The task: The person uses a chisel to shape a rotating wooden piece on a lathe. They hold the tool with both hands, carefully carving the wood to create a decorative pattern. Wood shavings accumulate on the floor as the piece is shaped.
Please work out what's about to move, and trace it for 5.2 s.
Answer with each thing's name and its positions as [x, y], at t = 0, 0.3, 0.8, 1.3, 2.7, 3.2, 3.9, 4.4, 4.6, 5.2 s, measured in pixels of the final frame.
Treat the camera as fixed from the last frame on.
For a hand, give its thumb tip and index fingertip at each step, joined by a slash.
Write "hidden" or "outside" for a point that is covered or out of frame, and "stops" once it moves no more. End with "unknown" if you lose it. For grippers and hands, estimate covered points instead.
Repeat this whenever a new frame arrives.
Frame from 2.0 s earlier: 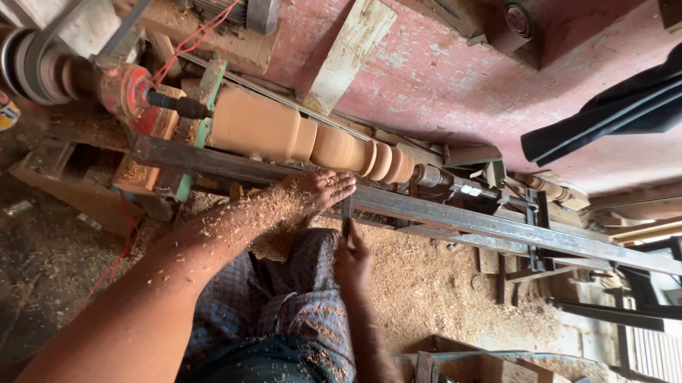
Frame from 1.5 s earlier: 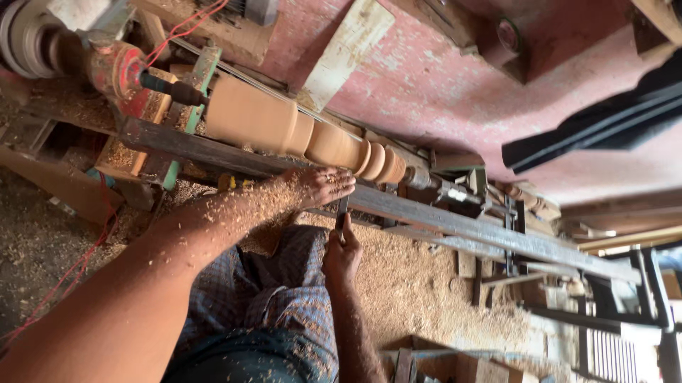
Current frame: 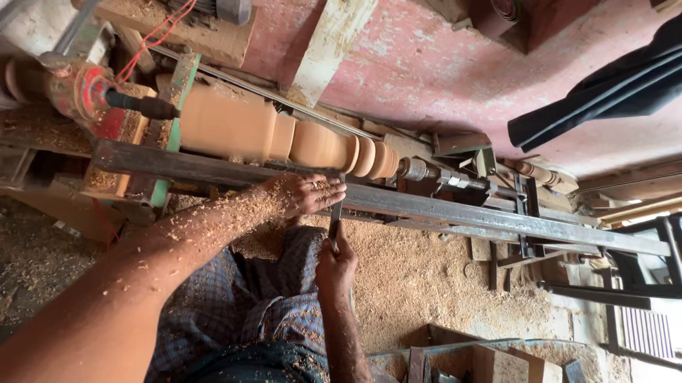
flat steel chisel: [336, 217] [339, 218] [339, 217] [345, 218] [349, 215] [352, 212] [382, 224] [378, 222] [373, 222] [369, 217]
left hand: [311, 243]/[352, 202] [314, 215]/[351, 195] [318, 197]/[344, 192] [322, 204]/[345, 191] [319, 205]/[342, 188] [322, 198]/[342, 185] [352, 214]/[378, 197] [352, 201]/[378, 195] [355, 200]/[379, 194] [362, 200]/[383, 189]
right hand: [326, 245]/[339, 224] [329, 243]/[342, 223] [332, 246]/[343, 224] [343, 245]/[349, 222] [353, 240]/[355, 219] [357, 235]/[357, 213] [385, 250]/[388, 231] [376, 245]/[381, 227] [372, 245]/[376, 229] [362, 241]/[369, 228]

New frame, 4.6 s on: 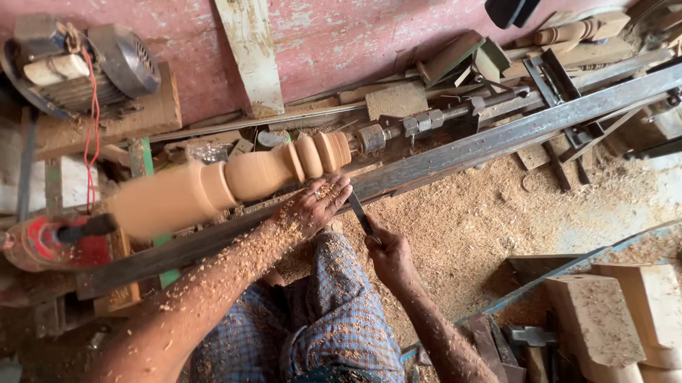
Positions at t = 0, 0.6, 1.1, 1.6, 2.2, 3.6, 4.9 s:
flat steel chisel: [361, 216] [356, 211] [372, 209] [383, 206] [370, 212] [377, 210] [397, 202]
left hand: [334, 201]/[352, 186] [342, 197]/[357, 176] [345, 201]/[363, 183] [339, 199]/[361, 183] [324, 188]/[347, 179] [321, 178]/[351, 169] [324, 207]/[348, 181]
right hand: [369, 241]/[369, 220] [357, 241]/[362, 222] [378, 234]/[378, 216] [395, 224]/[386, 208] [377, 235]/[374, 216] [383, 235]/[383, 211] [417, 218]/[403, 198]

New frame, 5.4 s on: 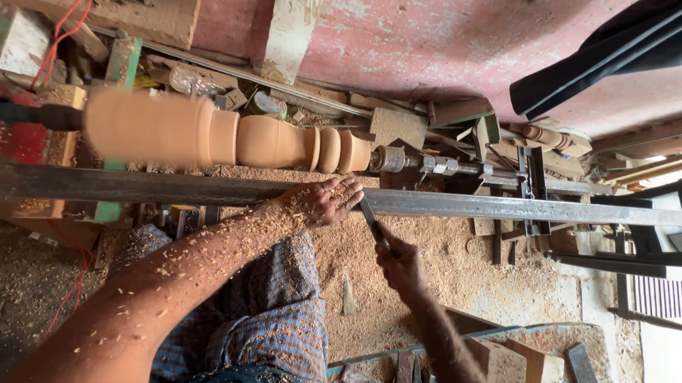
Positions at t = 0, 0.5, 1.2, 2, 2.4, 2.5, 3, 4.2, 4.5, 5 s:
flat steel chisel: [371, 219] [360, 226] [353, 226] [356, 226] [373, 229] [367, 248] [354, 242] [341, 219] stops
left hand: [342, 205]/[358, 191] [331, 195]/[350, 189] [317, 198]/[345, 172] [332, 199]/[354, 182] [341, 206]/[365, 204] [344, 224]/[362, 220] [348, 275]/[345, 265] [333, 201]/[357, 193] [336, 201]/[357, 192] [338, 205]/[356, 192]
right hand: [378, 247]/[376, 225] [366, 255]/[368, 232] [350, 253]/[356, 231] [354, 250]/[358, 230] [379, 254]/[374, 228] [384, 266]/[374, 233] [350, 266]/[346, 255] [332, 238]/[345, 219] stops

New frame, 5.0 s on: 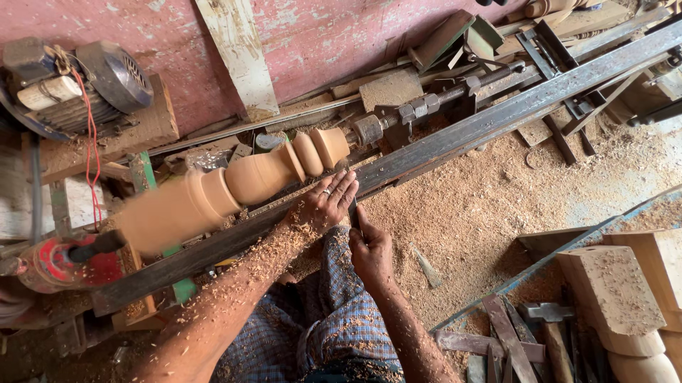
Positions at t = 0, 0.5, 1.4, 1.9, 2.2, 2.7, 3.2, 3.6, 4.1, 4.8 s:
flat steel chisel: [353, 213] [356, 214] [354, 211] [357, 210] [356, 212] [371, 221] [385, 200] [381, 202] [370, 207] [341, 223]
left hand: [346, 199]/[355, 180] [345, 197]/[353, 179] [343, 197]/[356, 176] [345, 198]/[361, 176] [348, 197]/[355, 177] [356, 208]/[371, 196] [355, 198]/[370, 185] [357, 199]/[366, 185] [358, 199]/[361, 186] [346, 202]/[355, 189]
right hand: [352, 232]/[357, 208] [354, 233]/[358, 210] [353, 232]/[359, 208] [355, 230]/[363, 206] [355, 231]/[361, 207] [382, 236]/[379, 243] [397, 215]/[389, 196] [393, 219]/[385, 203] [377, 230]/[376, 211] [331, 238]/[343, 213]

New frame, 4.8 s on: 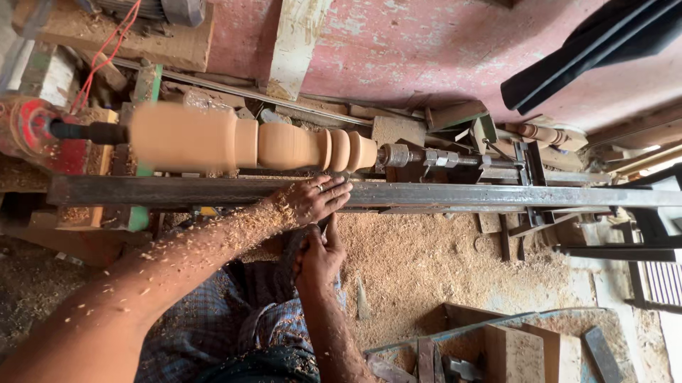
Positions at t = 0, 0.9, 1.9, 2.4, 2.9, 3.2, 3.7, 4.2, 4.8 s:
flat steel chisel: [325, 223] [328, 221] [356, 211] [316, 222] [329, 221] [312, 221] [314, 222] [335, 223] [316, 165]
left hand: [335, 207]/[349, 199] [325, 208]/[340, 194] [328, 206]/[346, 193] [310, 208]/[325, 204] [306, 209]/[326, 200] [302, 208]/[319, 199] [300, 208]/[322, 197] [309, 207]/[330, 196] [360, 247]/[380, 240]
right hand: [314, 232]/[331, 215] [320, 243]/[330, 225] [361, 228]/[358, 212] [305, 249]/[322, 227] [323, 250]/[331, 226] [298, 248]/[317, 221] [302, 247]/[318, 223] [334, 244]/[335, 223] [327, 178]/[325, 152]

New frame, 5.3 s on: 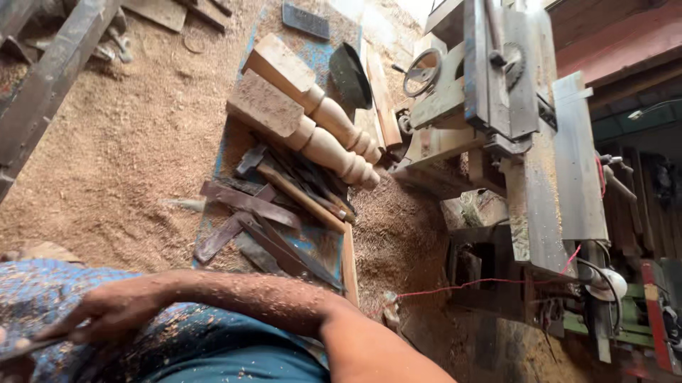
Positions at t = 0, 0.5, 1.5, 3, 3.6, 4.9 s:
flat steel chisel: [37, 346] outside outside outside outside outside
left hand: [52, 315]/[31, 298] [74, 324]/[51, 314] outside outside outside outside
right hand: [62, 344]/[26, 342] [34, 377]/outside [10, 322]/outside outside outside outside

